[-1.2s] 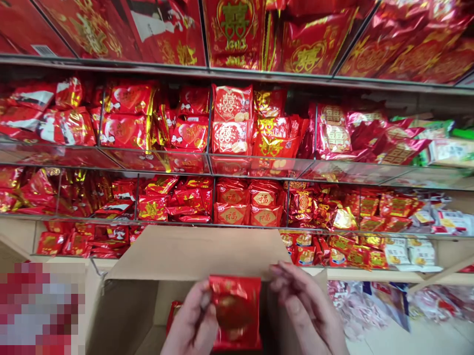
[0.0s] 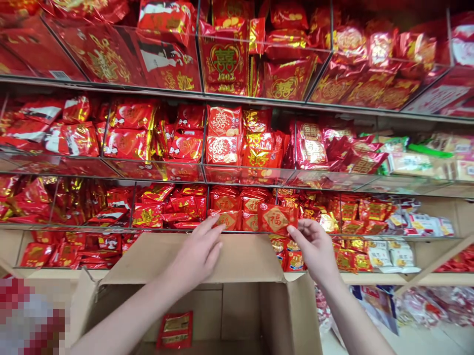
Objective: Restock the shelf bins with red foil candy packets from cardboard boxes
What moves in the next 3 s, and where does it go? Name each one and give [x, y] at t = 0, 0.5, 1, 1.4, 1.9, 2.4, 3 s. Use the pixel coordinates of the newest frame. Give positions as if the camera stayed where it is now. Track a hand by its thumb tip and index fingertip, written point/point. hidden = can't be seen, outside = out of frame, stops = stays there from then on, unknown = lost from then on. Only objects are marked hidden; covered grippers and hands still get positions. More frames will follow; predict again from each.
red foil candy packet with gold emblem: [277, 219] [240, 201] [225, 199] [228, 199] [224, 196] stops
left hand: [219, 243]/[226, 228] [224, 234]/[226, 213] [220, 238]/[226, 214] [232, 220]/[232, 197] [238, 219]/[240, 196] [239, 219]/[239, 196] [237, 216]/[236, 195]
right hand: [291, 228]/[297, 225] [247, 202]/[247, 202] [239, 202]/[240, 197] [239, 202]/[238, 200] [242, 202]/[237, 191] [249, 203]/[244, 198] [248, 201]/[244, 197]

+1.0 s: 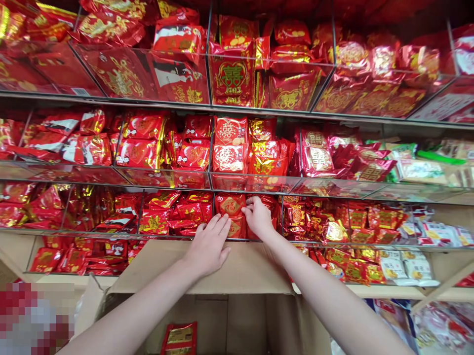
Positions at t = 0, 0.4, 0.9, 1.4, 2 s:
left hand: [227, 245]/[232, 220] [239, 227]/[238, 204] [244, 225]/[246, 203] [245, 225]/[245, 202] [243, 223]/[243, 202]
right hand: [245, 208]/[246, 203] [245, 208]/[244, 206] [248, 208]/[243, 197] [255, 210]/[250, 205] [254, 208]/[250, 204]

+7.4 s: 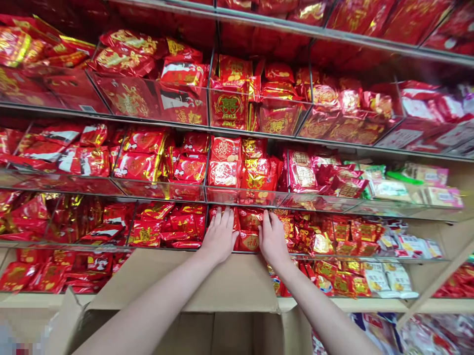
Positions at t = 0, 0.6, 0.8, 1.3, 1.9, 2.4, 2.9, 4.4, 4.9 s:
left hand: [236, 230]/[233, 212] [246, 237]/[249, 218] [250, 237]/[251, 220] [249, 238]/[248, 221] [237, 232]/[240, 217] [237, 237]/[237, 216] [236, 244]/[236, 225] [232, 245]/[231, 224] [232, 245]/[231, 224]
right hand: [261, 225]/[263, 209] [248, 225]/[251, 219] [247, 222]/[249, 211] [251, 251]/[248, 231] [243, 243]/[246, 224] [245, 250]/[246, 227] [245, 249]/[249, 225] [235, 223]/[236, 219] [227, 227]/[233, 211]

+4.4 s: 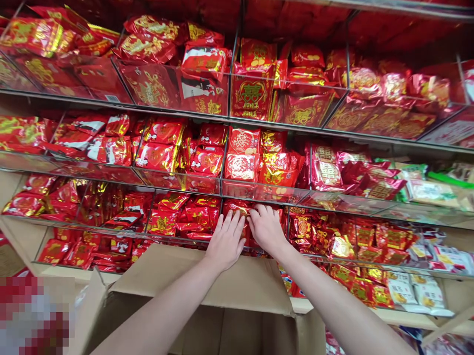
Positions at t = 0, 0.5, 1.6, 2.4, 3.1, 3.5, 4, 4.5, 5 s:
left hand: [245, 239]/[244, 218] [245, 239]/[245, 218] [242, 235]/[247, 213] [250, 228]/[248, 206] [238, 231]/[246, 213] [238, 240]/[245, 222] [258, 248]/[266, 226] [259, 240]/[266, 220] [267, 238]/[271, 217]
right hand: [249, 217]/[249, 213] [241, 221]/[247, 205] [255, 239]/[257, 221] [256, 235]/[259, 216] [259, 237]/[264, 217] [261, 236]/[263, 218] [267, 243]/[269, 220] [271, 236]/[272, 220] [273, 242]/[277, 225]

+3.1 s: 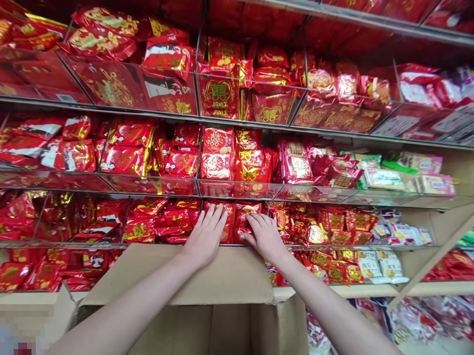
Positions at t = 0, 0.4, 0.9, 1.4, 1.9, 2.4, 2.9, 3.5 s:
left hand: [220, 232]/[227, 214] [221, 241]/[227, 223] [240, 247]/[246, 224] [241, 239]/[247, 218] [248, 236]/[252, 215] [238, 232]/[242, 210] [231, 234]/[236, 213] [213, 235]/[224, 218]
right hand: [241, 235]/[245, 216] [243, 235]/[244, 217] [248, 240]/[249, 218] [253, 233]/[253, 217] [255, 239]/[258, 222] [254, 238]/[256, 221] [255, 238]/[256, 221] [254, 239]/[251, 221]

